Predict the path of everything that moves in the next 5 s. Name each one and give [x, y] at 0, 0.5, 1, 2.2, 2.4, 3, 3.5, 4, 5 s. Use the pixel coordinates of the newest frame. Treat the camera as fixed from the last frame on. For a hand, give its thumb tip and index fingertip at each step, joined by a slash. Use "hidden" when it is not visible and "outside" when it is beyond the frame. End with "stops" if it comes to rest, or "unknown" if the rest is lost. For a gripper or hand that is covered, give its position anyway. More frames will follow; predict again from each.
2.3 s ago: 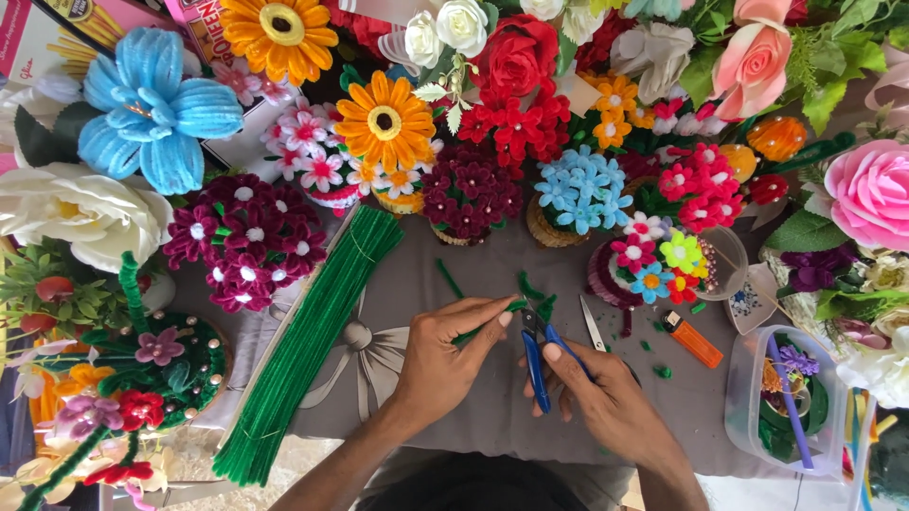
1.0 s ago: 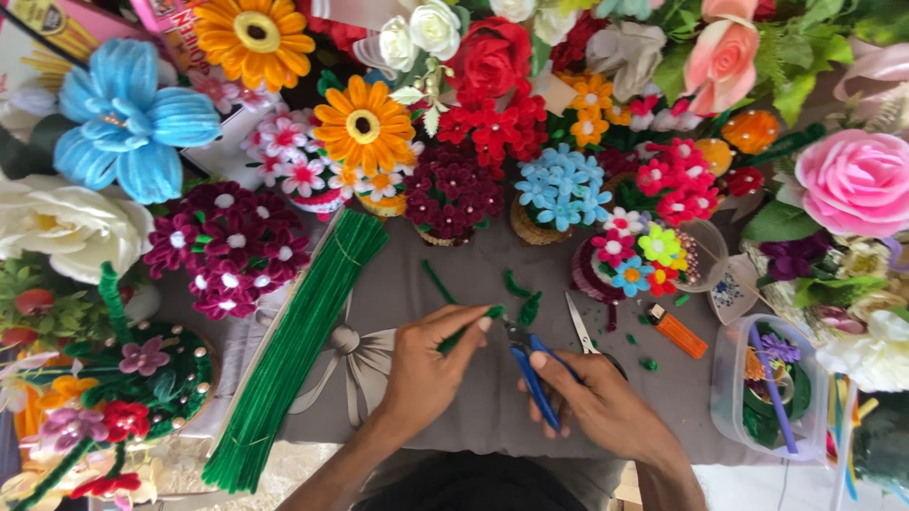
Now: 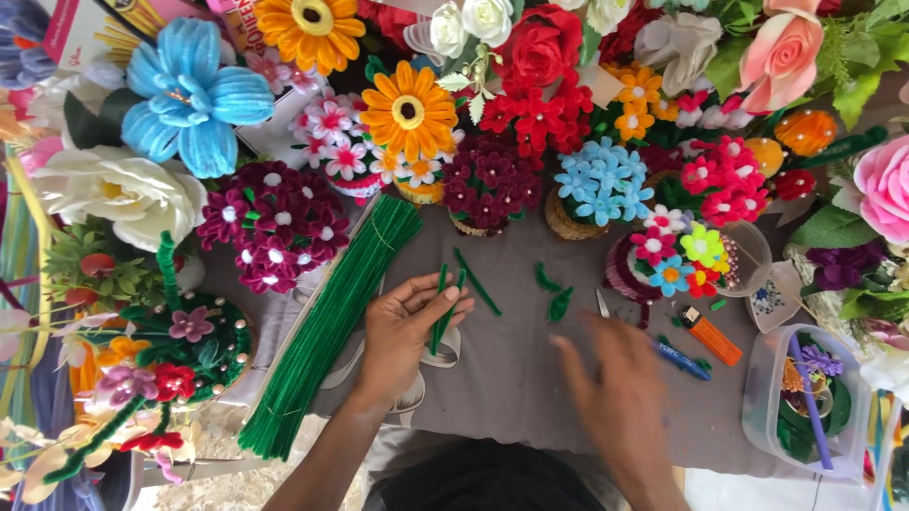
short green pipe cleaner piece: [439, 302] [434, 303] [490, 315] [512, 325] [512, 318] [513, 327] [534, 333] [496, 295] [518, 300]
short green pipe cleaner piece: [452, 304] [446, 305] [503, 316] [532, 321] [526, 329] [526, 335] [548, 344] [549, 342] [811, 415]
short green pipe cleaner piece: [477, 281] [477, 281] [521, 304] [546, 319] [605, 332] hidden hidden hidden hidden
left hand: [455, 295]/[455, 279] [453, 291]/[447, 278] [502, 307]/[498, 286] [530, 312]/[523, 294] [528, 311]/[528, 294] [530, 319]/[525, 295] [555, 334]/[552, 304] [507, 307]/[505, 273] [523, 316]/[518, 299]
right hand: [555, 348]/[585, 316] [492, 304]/[494, 307] [503, 328]/[499, 341] [531, 339]/[530, 347] [581, 358]/[582, 363] [801, 423]/[807, 420] [569, 341]/[569, 316] [577, 313]/[573, 307] [864, 411]/[875, 403]

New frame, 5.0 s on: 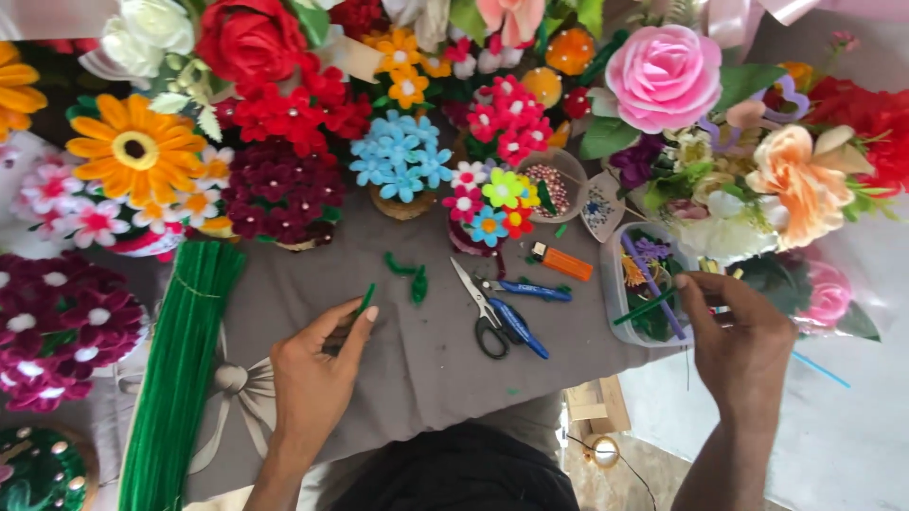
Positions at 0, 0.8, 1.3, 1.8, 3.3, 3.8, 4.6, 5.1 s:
short green pipe cleaner piece: [364, 304] [366, 306] [365, 308] [362, 310] [363, 312] [364, 313] [353, 313] [337, 322]
short green pipe cleaner piece: [646, 305] hidden hidden hidden hidden hidden [672, 281] [403, 353]
left hand: [372, 317]/[366, 301] [374, 320]/[366, 304] [372, 324]/[364, 305] [369, 327]/[361, 307] [372, 328]/[365, 310] [372, 328]/[365, 310] [366, 321]/[352, 294] [412, 356]/[428, 341]
right hand: [680, 287]/[686, 276] [632, 306]/[645, 335] [619, 301]/[619, 316] [616, 293]/[673, 336] [624, 284]/[613, 280] [633, 288]/[630, 278] [715, 274]/[730, 263] [439, 341]/[427, 322]

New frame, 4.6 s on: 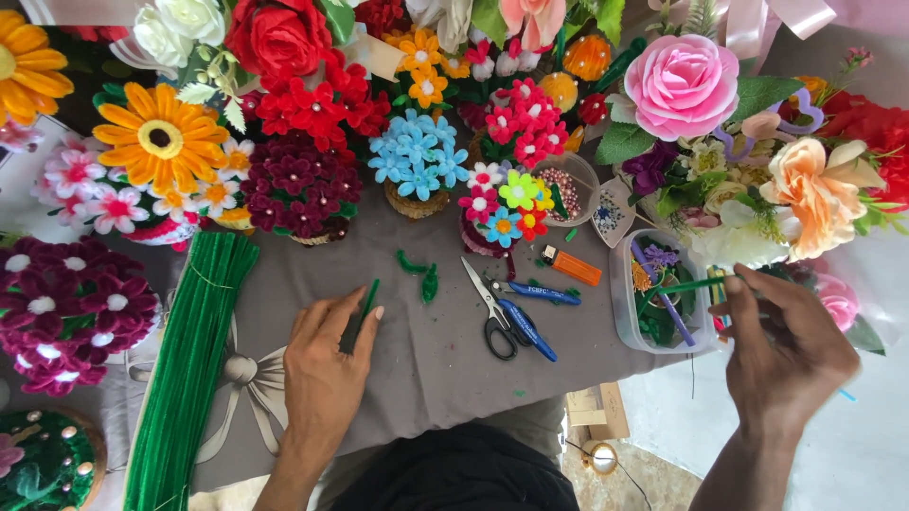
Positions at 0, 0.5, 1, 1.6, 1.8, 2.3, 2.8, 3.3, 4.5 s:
short green pipe cleaner piece: [365, 308] [350, 316] [350, 316] [350, 316] [350, 316] [349, 326] [332, 321] [330, 314] [340, 324]
short green pipe cleaner piece: [683, 287] [356, 371] [327, 370] [309, 382] [230, 367] [230, 364] [240, 398] stops
left hand: [378, 316]/[365, 289] [428, 351]/[443, 337] [411, 352]/[423, 327] [380, 367]/[394, 362] [315, 344]/[323, 329] [301, 356]/[293, 337] [354, 330]/[367, 334] [335, 314]/[355, 321] [371, 325]/[387, 328]
right hand: [727, 282]/[742, 271] [453, 337]/[441, 318] [434, 336]/[435, 328] [417, 344]/[410, 349] [396, 326]/[376, 304] [398, 310]/[366, 304] [378, 334]/[365, 328] [396, 334]/[395, 323] [411, 317]/[411, 325]

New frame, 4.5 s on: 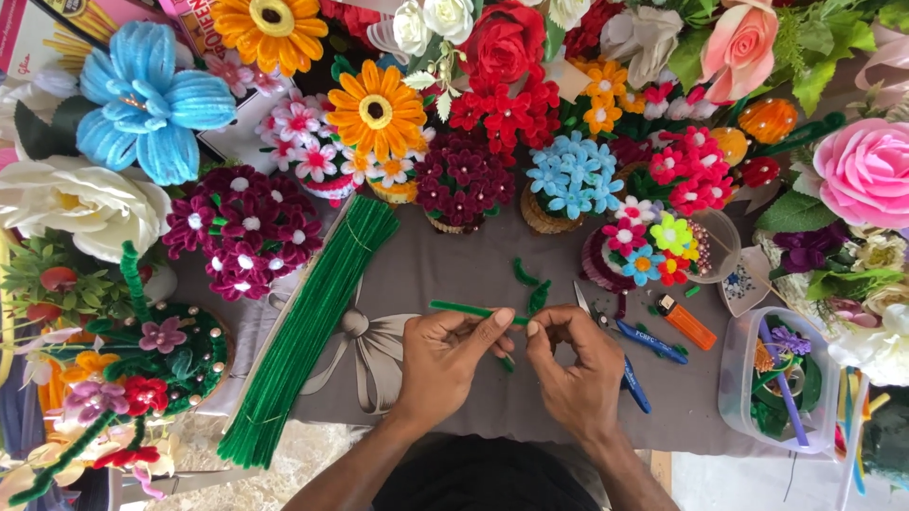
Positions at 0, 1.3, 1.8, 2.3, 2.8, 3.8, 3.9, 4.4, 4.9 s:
short green pipe cleaner piece: [479, 311] [498, 350] [508, 343] [517, 347] [517, 343] [524, 350] [525, 352] [517, 339] [522, 335]
left hand: [509, 320]/[517, 328] [501, 347]/[514, 378] [500, 355]/[516, 365] [513, 355]/[513, 386] [517, 351]/[502, 392] [523, 350]/[533, 379] [525, 353]/[531, 385] [517, 364]/[516, 322] [510, 354]/[514, 335]
right hand: [536, 324]/[534, 332] [517, 347]/[514, 348] [518, 341]/[514, 343] [532, 352]/[523, 335] [535, 352]/[522, 331] [531, 358]/[525, 345] [532, 361]/[525, 348] [547, 337]/[541, 331] [545, 334]/[540, 330]

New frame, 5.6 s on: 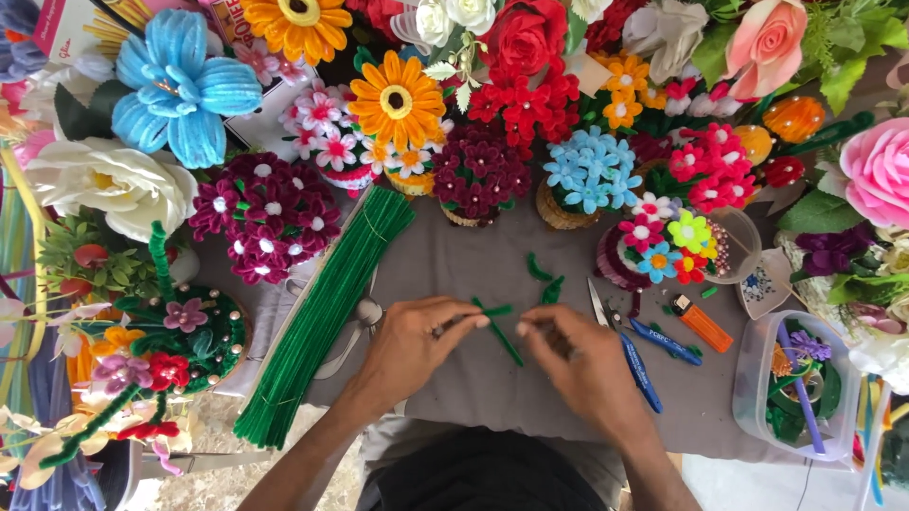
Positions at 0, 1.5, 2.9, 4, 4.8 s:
short green pipe cleaner piece: [494, 311] hidden [468, 296] stops
short green pipe cleaner piece: [500, 335] [518, 325] [546, 343] [564, 359] [552, 372]
left hand: [484, 327]/[485, 315] [506, 302]/[516, 293] [543, 335]/[555, 330] [553, 361]/[560, 369] [547, 371]/[550, 376]
right hand: [522, 335]/[521, 321] [533, 362]/[530, 366] [559, 336]/[555, 306] [570, 358]/[558, 352] [565, 369]/[553, 366]

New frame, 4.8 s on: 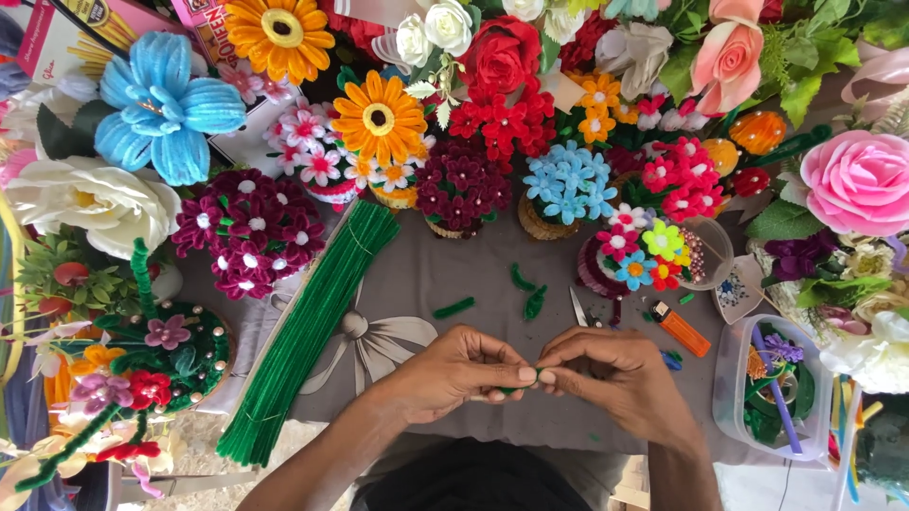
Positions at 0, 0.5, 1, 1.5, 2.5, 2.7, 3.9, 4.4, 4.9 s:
short green pipe cleaner piece: [453, 308] [453, 308] [453, 308] [453, 308] [442, 306] [469, 305] [481, 305] [488, 309] [505, 319]
short green pipe cleaner piece: [533, 379] [515, 358] [486, 359] [466, 359] [469, 316] [477, 326] [498, 332] [507, 340] [527, 320]
left hand: [530, 379]/[534, 383] [510, 370]/[518, 360] [474, 370]/[480, 370] [451, 367]/[459, 376] [439, 326]/[437, 327] [465, 331]/[471, 318] [486, 321]/[490, 322] [494, 330]/[497, 323] [508, 334]/[510, 321]
right hand: [546, 376]/[535, 373] [529, 353]/[523, 359] [502, 353]/[497, 359] [481, 351]/[476, 357] [479, 328]/[473, 317] [486, 335]/[478, 321] [508, 340]/[498, 339] [522, 341]/[516, 342] [540, 326]/[533, 325]

